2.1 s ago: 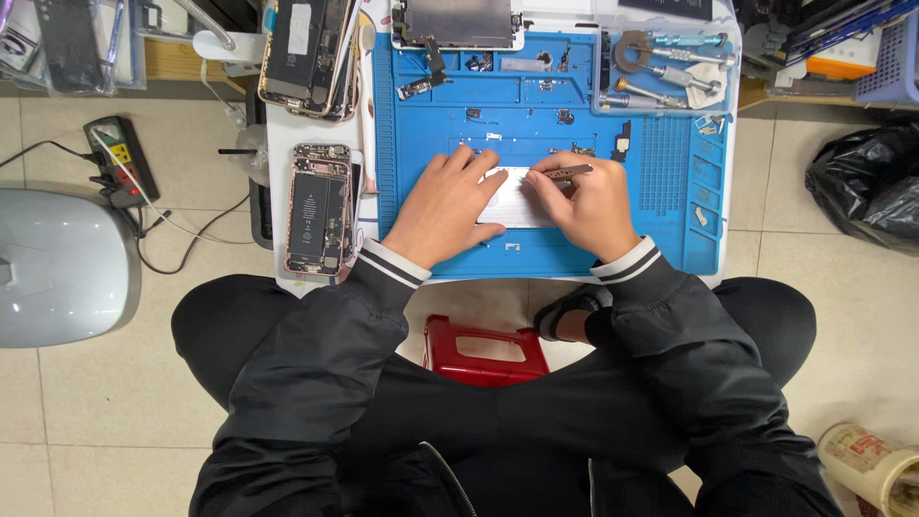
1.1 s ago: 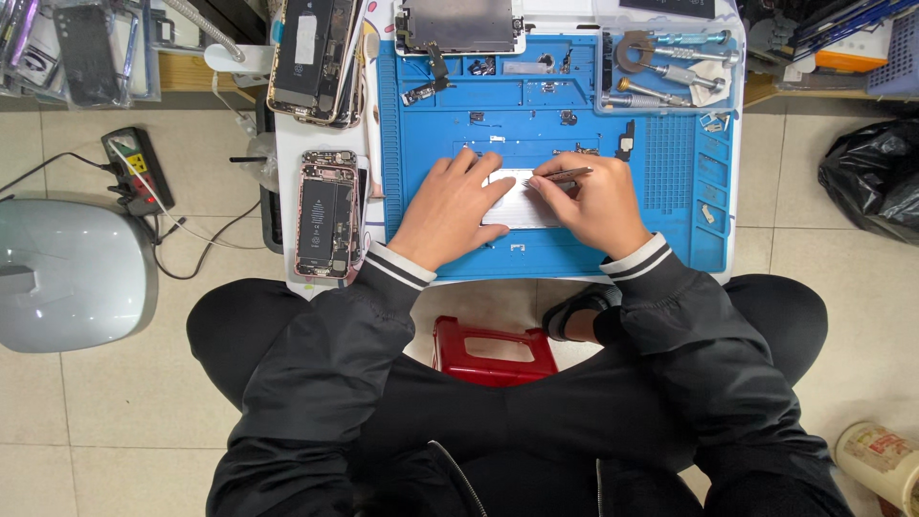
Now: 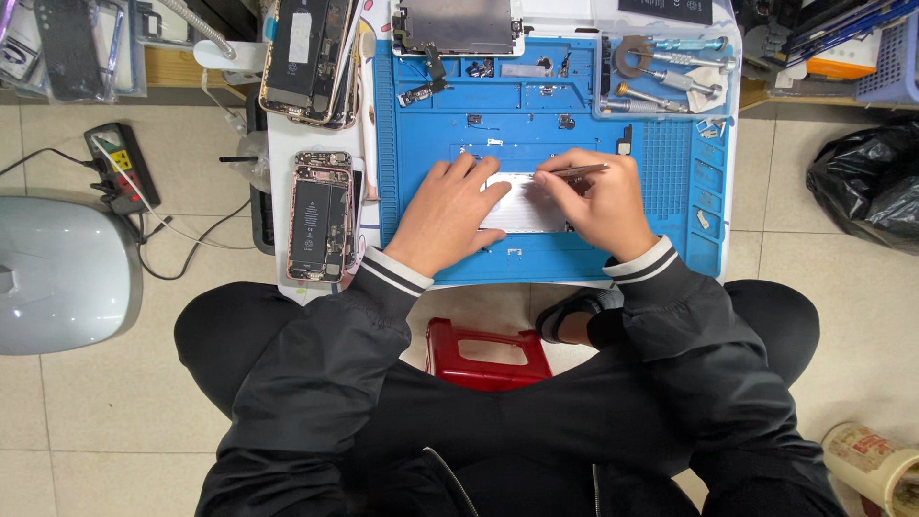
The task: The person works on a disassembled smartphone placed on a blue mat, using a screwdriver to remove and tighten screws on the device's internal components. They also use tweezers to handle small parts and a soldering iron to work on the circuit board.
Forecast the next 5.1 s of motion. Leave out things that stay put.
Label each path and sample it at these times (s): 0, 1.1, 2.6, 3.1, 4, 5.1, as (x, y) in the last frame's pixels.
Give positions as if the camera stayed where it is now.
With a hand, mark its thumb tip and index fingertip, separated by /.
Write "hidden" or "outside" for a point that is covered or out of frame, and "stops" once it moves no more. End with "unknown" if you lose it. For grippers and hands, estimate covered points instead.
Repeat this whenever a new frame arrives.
white phone screen assembly: (517, 204) (519, 205) (534, 191) (530, 194) (529, 193) (514, 189)
metal tweezers: (573, 171) (569, 146) (671, 164) stops
gray-handled precision screwdriver: (684, 80) (684, 80) (690, 84) (698, 82) (678, 148) (592, 178)
left hand: (498, 233)/(504, 190) (499, 234)/(506, 192) (489, 196)/(503, 174) (466, 191)/(502, 179) (455, 184)/(510, 165) (453, 215)/(476, 167)
right hand: (541, 170)/(537, 173) (546, 144)/(541, 142) (675, 84)/(682, 61) (695, 76)/(698, 73) (609, 151)/(646, 142) (577, 170)/(564, 166)

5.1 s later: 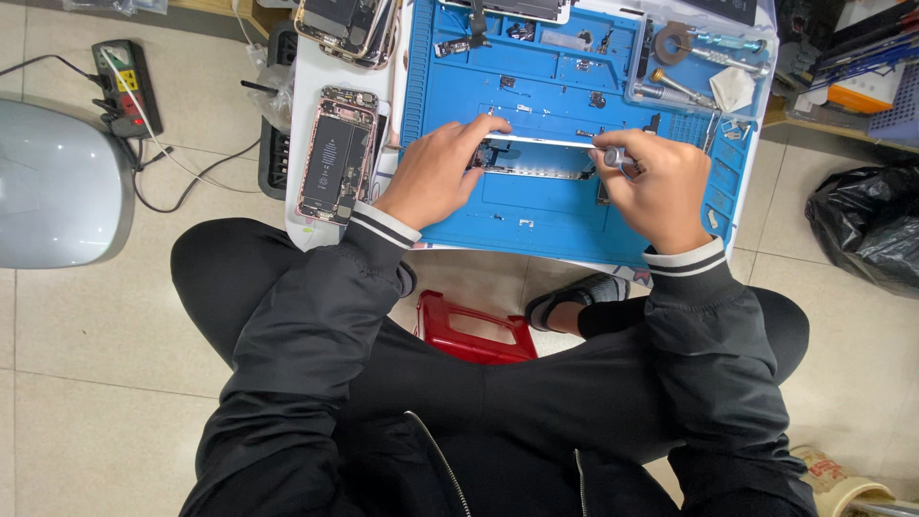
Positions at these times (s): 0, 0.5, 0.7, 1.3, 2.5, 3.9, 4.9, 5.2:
white phone screen assembly: (540, 155) (543, 149) (543, 148) (535, 148) (526, 146) (512, 144) stops
gray-handled precision screwdriver: (616, 158) (616, 153) (630, 131) (573, 173) (548, 143) (516, 132) stops
left hand: (473, 174)/(506, 127) (469, 165)/(503, 121) (469, 163)/(500, 126) (486, 156)/(496, 133) (498, 162)/(511, 127) stops
right hand: (605, 144)/(594, 138) (592, 145)/(596, 125) (638, 136)/(640, 109) (545, 164)/(546, 165) (534, 137)/(542, 139) (532, 131)/(528, 125) (536, 135)/(524, 120) (541, 129)/(521, 125)

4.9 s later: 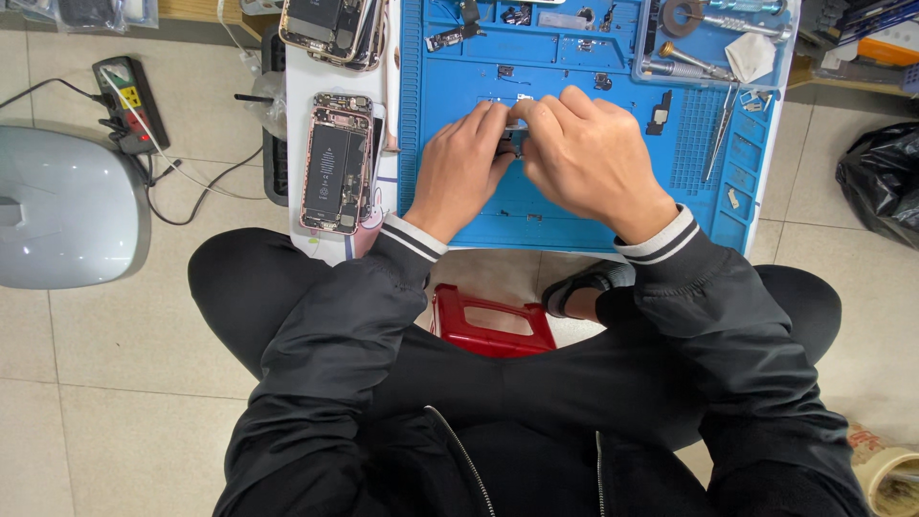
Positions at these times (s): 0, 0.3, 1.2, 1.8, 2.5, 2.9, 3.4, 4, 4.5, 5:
white phone screen assembly: (514, 138) (518, 140) (559, 141) stops
metal tweezers: (719, 134) (719, 134) (719, 134) (719, 134) (715, 146) (611, 178) (576, 168) (573, 166) (578, 165) (796, 151)
gray-handled precision screwdriver: (518, 126) (520, 127) (622, 89) (731, 43) (723, 52) stops
right hand: (540, 127)/(526, 111) (545, 120)/(524, 117) (647, 72)/(634, 76) (746, 48)/(746, 39) (733, 105)/(723, 98) (584, 164)/(588, 162) (541, 159)/(543, 159) (540, 159)/(543, 158) (544, 159)/(543, 160) (746, 138)/(734, 163)

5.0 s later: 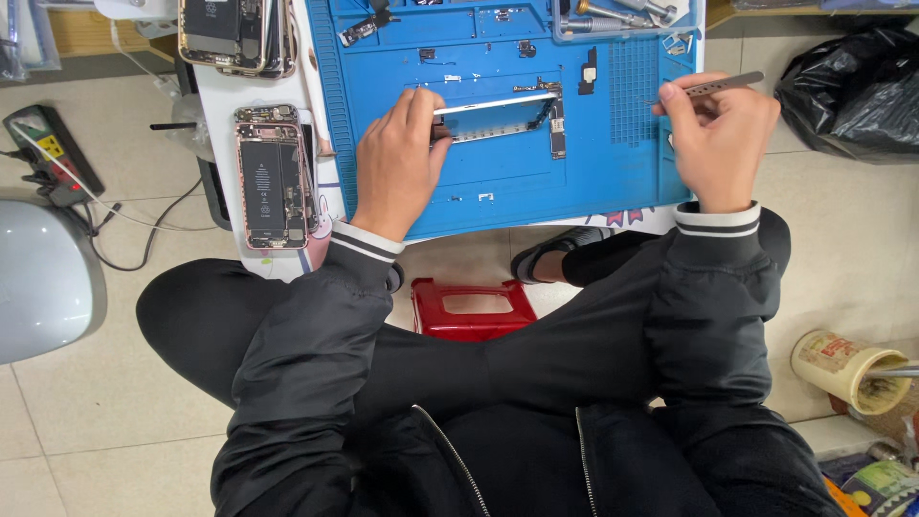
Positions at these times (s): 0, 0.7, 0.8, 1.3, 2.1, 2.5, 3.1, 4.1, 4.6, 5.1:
metal tweezers: (714, 86) (667, 83) (676, 79) (674, 80) (672, 80) (673, 80) (673, 82) (633, 158) (617, 148) (617, 148)
gray-handled precision screwdriver: (639, 6) (639, 6) (639, 6) (639, 6) (639, 6) (639, 6) (639, 6) (639, 6) (639, 6) outside
left hand: (446, 138)/(436, 115) (447, 139)/(437, 115) (447, 138)/(437, 115) (447, 138)/(438, 114) (447, 137)/(437, 114) (447, 137)/(437, 114) (446, 136)/(436, 115) (420, 140)/(439, 108) (409, 145)/(427, 88) (415, 149)/(431, 112)
right hand: (668, 82)/(661, 109) (632, 91)/(635, 111) (640, 84)/(638, 96) (638, 81)/(639, 94) (636, 84)/(640, 94) (637, 85)/(641, 95) (633, 89)/(635, 101) (647, 141)/(625, 131) (651, 30)/(652, 17) outside

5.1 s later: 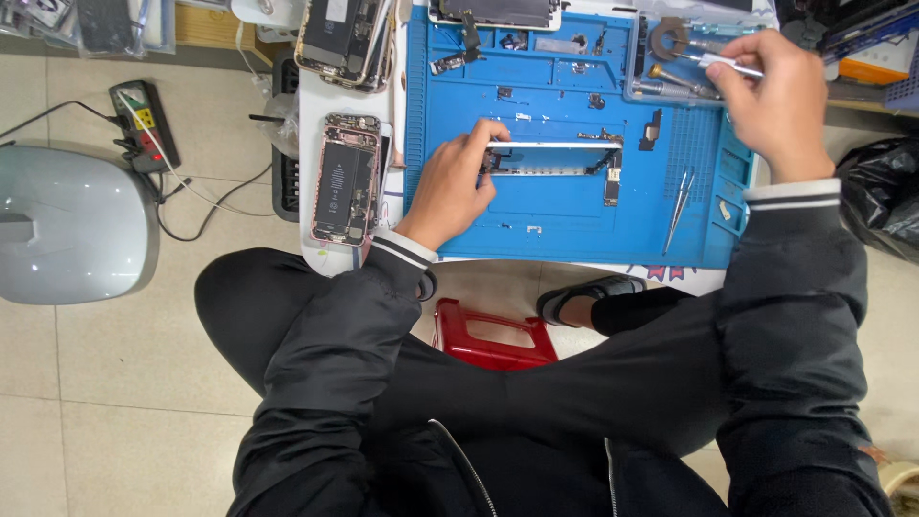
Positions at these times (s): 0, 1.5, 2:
white phone screen assembly: (549, 157) (508, 154) (503, 153)
gray-handled precision screwdriver: (722, 62) (531, 156) (526, 157)
right hand: (713, 64)/(727, 58) (513, 151)/(518, 155) (513, 153)/(516, 156)

